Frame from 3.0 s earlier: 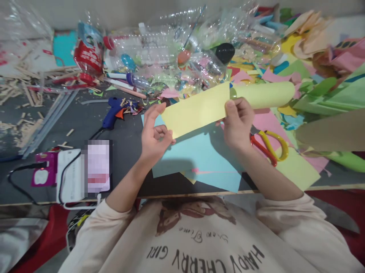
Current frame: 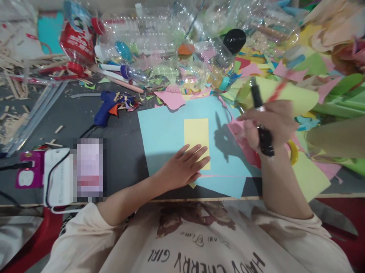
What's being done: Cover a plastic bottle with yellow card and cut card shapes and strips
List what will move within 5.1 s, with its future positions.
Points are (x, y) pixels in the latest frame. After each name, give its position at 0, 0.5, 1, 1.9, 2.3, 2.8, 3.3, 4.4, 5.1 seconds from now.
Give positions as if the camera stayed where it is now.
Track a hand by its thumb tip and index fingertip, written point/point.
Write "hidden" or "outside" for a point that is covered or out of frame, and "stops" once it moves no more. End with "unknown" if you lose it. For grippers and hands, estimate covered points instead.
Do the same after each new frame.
black pen: (261, 118) (275, 109) (252, 118) (220, 140) (219, 138) (221, 143) (216, 146) stops
clear wrapper with red stripe: (278, 91) (326, 88) (298, 85) (230, 93) stops
left hand: (198, 172)/(208, 158) (203, 183)/(212, 161) (204, 184)/(212, 161) (205, 183)/(210, 162) (185, 149)/(187, 135) (189, 152)/(186, 118) (189, 152)/(184, 118) (186, 152)/(187, 123) (186, 152)/(188, 124)
right hand: (242, 119)/(234, 126) (272, 108)/(281, 68) (266, 115)/(243, 89) (195, 135)/(192, 136) (194, 135)/(191, 134) (193, 141)/(192, 140) (191, 142)/(189, 145) stops

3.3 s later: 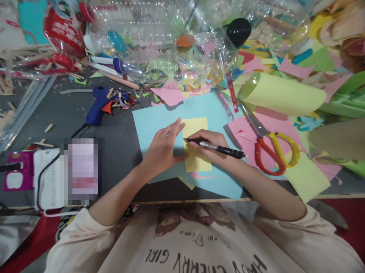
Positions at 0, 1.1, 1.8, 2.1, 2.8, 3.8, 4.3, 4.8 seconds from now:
black pen: (216, 147) (215, 147) (214, 148) (217, 145) (215, 145) (222, 142) (224, 141) (228, 139)
left hand: (187, 152)/(183, 117) (185, 152)/(186, 122) (184, 152)/(187, 123) (186, 152)/(187, 122) (185, 152)/(186, 122) (186, 153)/(187, 122) (187, 153)/(187, 122) (185, 151)/(189, 128)
right hand: (190, 143)/(188, 145) (192, 141)/(186, 142) (190, 142)/(186, 144) (194, 138)/(189, 140) (193, 139)/(189, 141) (198, 134)/(195, 137) (201, 132)/(197, 133) (203, 132)/(201, 134)

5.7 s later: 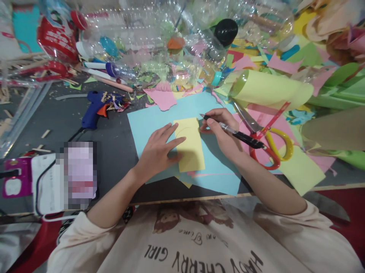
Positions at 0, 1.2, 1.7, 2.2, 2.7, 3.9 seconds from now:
black pen: (233, 132) (226, 127) (230, 125) (228, 125) (232, 123) (231, 120)
right hand: (203, 119)/(206, 118) (197, 124)/(205, 133) (200, 124)/(208, 132) (199, 123)/(208, 132) (202, 123)/(214, 131) (204, 126)/(216, 132)

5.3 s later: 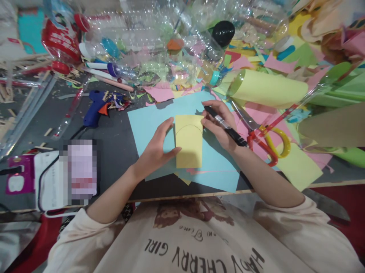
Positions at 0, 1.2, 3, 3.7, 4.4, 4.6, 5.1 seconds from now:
yellow card strip: (189, 142) (166, 131) (170, 135) (173, 138) (170, 138) (170, 137) (179, 126)
black pen: (225, 126) (193, 139) stops
red and yellow scissors: (259, 135) (256, 137) (208, 162) hidden hidden hidden (211, 160)
left hand: (184, 150)/(176, 118) (168, 131)/(179, 129) (168, 132)/(175, 135) (170, 137)/(177, 141) (170, 135)/(171, 139) (168, 135)/(168, 140) (148, 137)/(175, 136)
right hand: (199, 119)/(202, 106) (256, 140)/(256, 135) (214, 166)/(204, 176) unknown

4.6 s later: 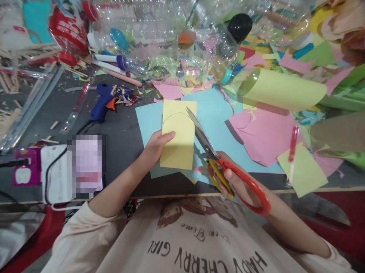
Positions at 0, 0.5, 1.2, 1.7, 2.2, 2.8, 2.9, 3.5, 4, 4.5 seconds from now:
yellow card strip: (179, 134) (190, 123) (184, 120) (183, 121) (180, 121) (167, 120) (167, 117) (171, 118) (168, 116) (168, 114)
red and yellow scissors: hidden (224, 159) (218, 156) (219, 156) (219, 157) (200, 165) (203, 163) (211, 159) (212, 159) (208, 162)
left hand: (178, 132)/(177, 137) (161, 134)/(184, 133) (179, 136)/(177, 135) (180, 136)/(176, 140) (171, 130)/(174, 133) (175, 134)/(179, 141) (170, 128)/(175, 136) (170, 131)/(175, 148) (165, 129)/(168, 137) (156, 119)/(165, 130)

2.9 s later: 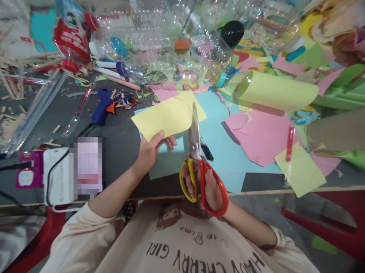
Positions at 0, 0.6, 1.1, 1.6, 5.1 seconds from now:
yellow card strip: (165, 119) (169, 121) (166, 118) (165, 116) (150, 117)
red and yellow scissors: (199, 163) (207, 159) (208, 158) (205, 163) hidden
left hand: (167, 130)/(173, 138) (167, 133)/(173, 150) (163, 131)/(165, 139) (153, 122)/(163, 132) (171, 130)/(164, 131)
right hand: (210, 167)/(184, 162) (222, 164)/(193, 155) (221, 167)/(192, 152) (213, 170)/(192, 162) unknown

